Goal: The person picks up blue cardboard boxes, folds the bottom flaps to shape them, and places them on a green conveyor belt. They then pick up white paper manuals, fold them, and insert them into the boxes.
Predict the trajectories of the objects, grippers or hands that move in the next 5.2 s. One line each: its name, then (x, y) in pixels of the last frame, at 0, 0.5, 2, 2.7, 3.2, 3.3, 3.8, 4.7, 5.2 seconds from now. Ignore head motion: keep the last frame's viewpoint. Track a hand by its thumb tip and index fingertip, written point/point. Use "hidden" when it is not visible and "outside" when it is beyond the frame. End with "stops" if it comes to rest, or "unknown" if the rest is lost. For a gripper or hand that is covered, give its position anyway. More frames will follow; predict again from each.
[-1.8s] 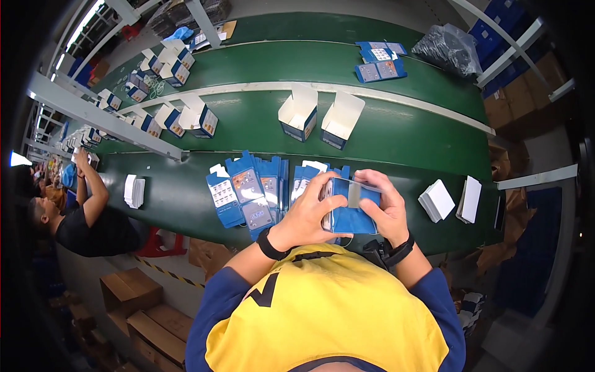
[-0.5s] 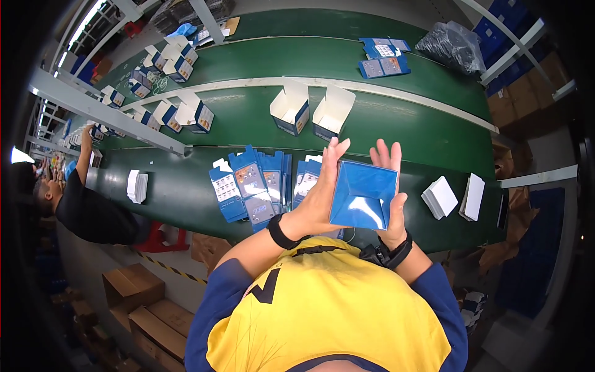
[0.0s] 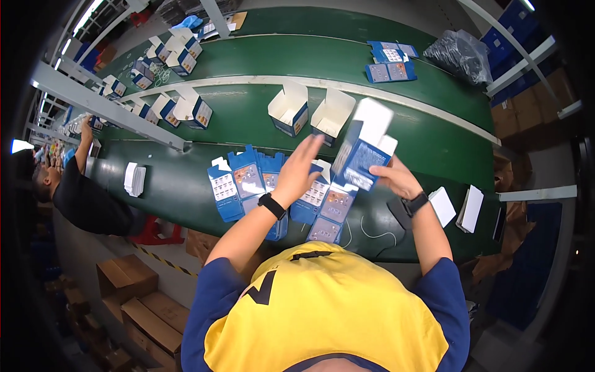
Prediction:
blue cardboard box: (365, 146) (287, 107) stops
blue cardboard box: (325, 206) (328, 199) (374, 215) (372, 221) (362, 218) (363, 218) (387, 239) (337, 119) (318, 106)
left hand: (322, 174)/(321, 144) (313, 199)/(301, 174) (346, 215)/(348, 168) (352, 241)/(357, 209) (346, 233)/(355, 200) (343, 233)/(361, 205) (368, 239)/(355, 174) (294, 193)/(285, 164) (321, 199)/(303, 173)
right hand: (370, 169)/(372, 147) (351, 192)/(355, 187) (373, 242)/(387, 165) (373, 208)/(385, 166) (359, 212)/(360, 183) (356, 212)/(357, 183) (418, 201)/(403, 154) (346, 147)/(374, 110) (357, 143)/(371, 117)

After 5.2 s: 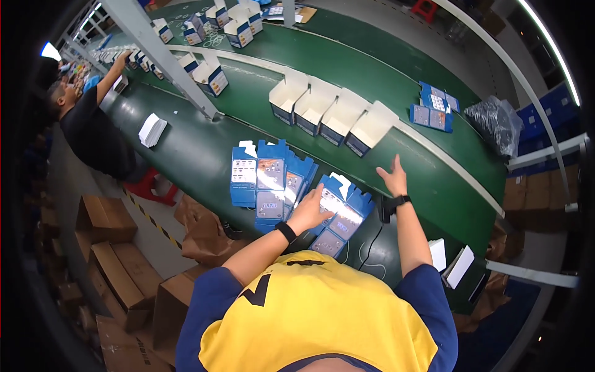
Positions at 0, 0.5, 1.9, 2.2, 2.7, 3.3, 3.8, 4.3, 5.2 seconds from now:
blue cardboard box: (340, 212) (342, 215) (403, 255) (417, 260) (392, 274) (345, 276) (383, 141) (378, 139) (378, 139)
blue cardboard box: hidden hidden hidden hidden hidden (335, 213) (335, 213) (344, 214) (384, 226)
left hand: (331, 213)/(320, 183) (334, 200)/(317, 181) (364, 259)/(378, 243) (375, 268)/(389, 236) (352, 274)/(378, 237) (340, 262)/(364, 233) (321, 217)/(326, 184) (320, 219)/(334, 186) (357, 265)/(373, 212)
right hand: (378, 171)/(398, 151) (348, 226)/(356, 218) (398, 240)/(413, 203) (388, 256)/(406, 227) (365, 249)/(378, 220) (401, 234)/(399, 205) (373, 160)/(411, 139) (353, 226)/(359, 222) (367, 234)/(405, 190)

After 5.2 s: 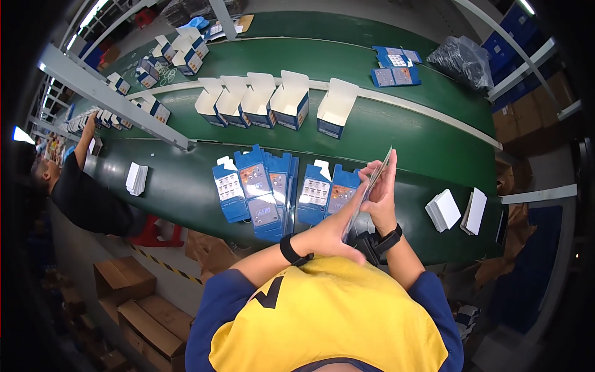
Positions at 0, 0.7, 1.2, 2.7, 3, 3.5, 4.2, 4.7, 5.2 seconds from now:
blue cardboard box: (368, 193) (371, 199) (370, 209) (386, 200) (378, 140) (350, 108) stops
blue cardboard box: (327, 193) (327, 193) (327, 193) (327, 193) (327, 193) (327, 193) (350, 199) (377, 191) (393, 204)
left hand: (361, 243)/(361, 185) (350, 220)/(341, 163) (356, 239)/(365, 209) (376, 226)/(374, 166) (341, 180)/(347, 146) (325, 204)/(313, 173) (340, 180)/(328, 164) (368, 222)/(361, 170) (380, 235)/(390, 198)
right hand: (361, 208)/(389, 152) (383, 234)/(389, 165) (382, 203)/(385, 166) (421, 186)/(403, 154) (386, 150)/(382, 136) (365, 155)/(376, 142) (357, 215)/(360, 182) (380, 221)/(404, 161) (413, 202)/(411, 162)

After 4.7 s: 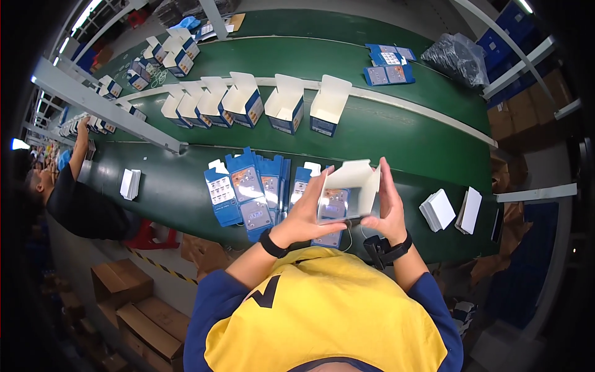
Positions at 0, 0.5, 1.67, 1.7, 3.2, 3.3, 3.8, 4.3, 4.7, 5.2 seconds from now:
blue cardboard box: (349, 193) (362, 207) (370, 214) (371, 214) (375, 113) stops
blue cardboard box: hidden hidden hidden hidden (355, 202) (357, 201) (383, 208) (409, 202) (416, 213) (418, 217)
left hand: (343, 227)/(333, 170) (354, 242)/(360, 201) (362, 245)/(370, 199) (363, 245)/(370, 199) (341, 210)/(335, 175) (346, 209)/(340, 174) (371, 188)/(349, 168) (394, 228)/(391, 178) (397, 238)/(414, 209) (400, 242)/(408, 212)
right hand: (354, 226)/(383, 159) (389, 205)/(389, 160) (365, 217)/(367, 182) (365, 217)/(367, 182) (377, 177)/(379, 166) (373, 204)/(369, 198) (392, 226)/(386, 199) (419, 222)/(423, 168) (425, 208)/(428, 171) (422, 217)/(420, 182)

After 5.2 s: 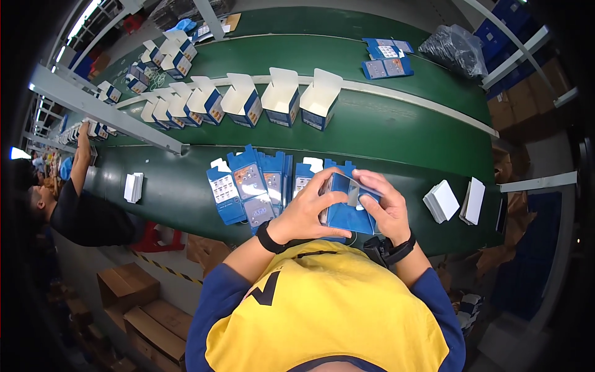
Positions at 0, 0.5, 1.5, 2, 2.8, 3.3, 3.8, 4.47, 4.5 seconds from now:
blue cardboard box: (351, 205) (352, 207) (364, 143) (362, 109) stops
blue cardboard box: hidden hidden (347, 196) (347, 196) (361, 199) (394, 199) (433, 192) (443, 194) (445, 194)
left hand: (345, 237)/(349, 201) (346, 238)/(356, 199) (339, 179)/(342, 139) (331, 203)/(319, 170) (345, 193)/(316, 168) (362, 172)/(352, 159) (393, 245)/(387, 177) (390, 214)/(383, 151) (390, 213)/(381, 149)
right hand: (363, 206)/(363, 166) (349, 211)/(351, 175) (378, 148)/(372, 134) (362, 142)/(381, 119) (364, 205)/(364, 194) (376, 211)/(375, 185) (408, 210)/(429, 150) (433, 232)/(424, 164) (438, 233)/(427, 165)

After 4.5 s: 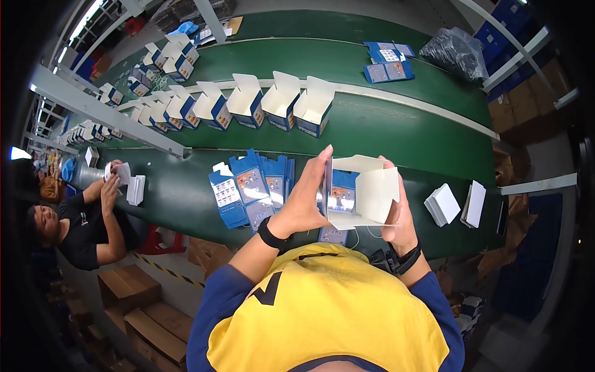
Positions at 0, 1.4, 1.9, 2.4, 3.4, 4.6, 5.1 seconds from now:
blue cardboard box: (359, 193) (375, 208) (389, 194) (363, 109) (344, 100) stops
blue cardboard box: (348, 200) (348, 200) (348, 200) (348, 200) (348, 200) (365, 194) (393, 183)
left hand: (346, 215)/(330, 147) (358, 244)/(365, 193) (378, 229)/(365, 153) (335, 199)/(321, 167) (341, 203)/(327, 172) (345, 190)/(344, 170) (386, 170)/(369, 149)
right hand: (386, 240)/(383, 163) (362, 214)/(364, 176) (425, 185)/(407, 148) (360, 132)/(384, 100) (370, 164)/(384, 134) (399, 163)/(408, 146) (396, 206)/(402, 178)

